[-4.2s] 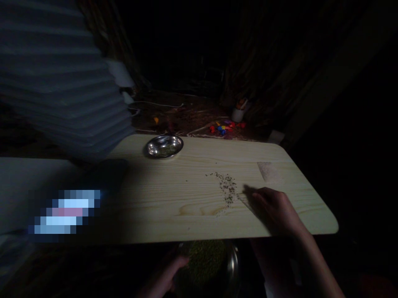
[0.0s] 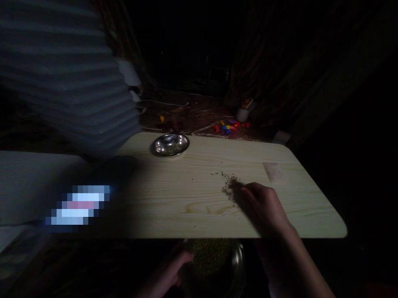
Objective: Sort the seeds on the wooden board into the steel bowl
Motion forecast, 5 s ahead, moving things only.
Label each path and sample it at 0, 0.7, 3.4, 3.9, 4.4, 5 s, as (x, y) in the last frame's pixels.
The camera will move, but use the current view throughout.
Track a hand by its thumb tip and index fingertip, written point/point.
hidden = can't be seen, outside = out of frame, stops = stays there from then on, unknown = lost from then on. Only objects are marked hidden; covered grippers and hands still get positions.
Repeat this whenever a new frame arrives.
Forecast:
large steel bowl of green seeds: (213, 265) (202, 267) (197, 268) (197, 261) (197, 263) (201, 267)
clear plastic scraper: (244, 210) (217, 201) (263, 203) (242, 186) (222, 186) (221, 213)
loose pile of small seeds: (231, 185) (223, 187) (223, 187) (223, 187) (216, 197) (206, 198)
left hand: (197, 250)/(203, 241) (183, 249)/(186, 241) (177, 252)/(183, 250) (181, 251)/(182, 247) (179, 251)/(182, 247) (180, 251)/(185, 245)
right hand: (243, 190)/(241, 194) (229, 195)/(227, 200) (254, 187)/(253, 191) (241, 172)/(241, 177) (229, 175)/(231, 181) (233, 201)/(232, 207)

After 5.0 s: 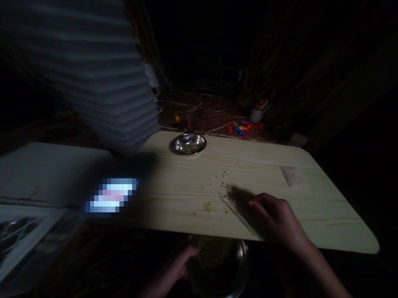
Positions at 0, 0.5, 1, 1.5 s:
large steel bowl of green seeds: (218, 264) (204, 261) (202, 262) (195, 260)
clear plastic scraper: (239, 213) (207, 194) (201, 197) (187, 206)
loose pile of small seeds: (229, 197) (233, 199) (237, 200) (242, 203)
left hand: (197, 245)/(201, 241) (184, 243)/(189, 244) (181, 244)/(184, 248) (175, 245)/(181, 248)
right hand: (252, 202)/(250, 208) (216, 186)/(217, 190) (202, 186)/(204, 188) (195, 196)/(198, 201)

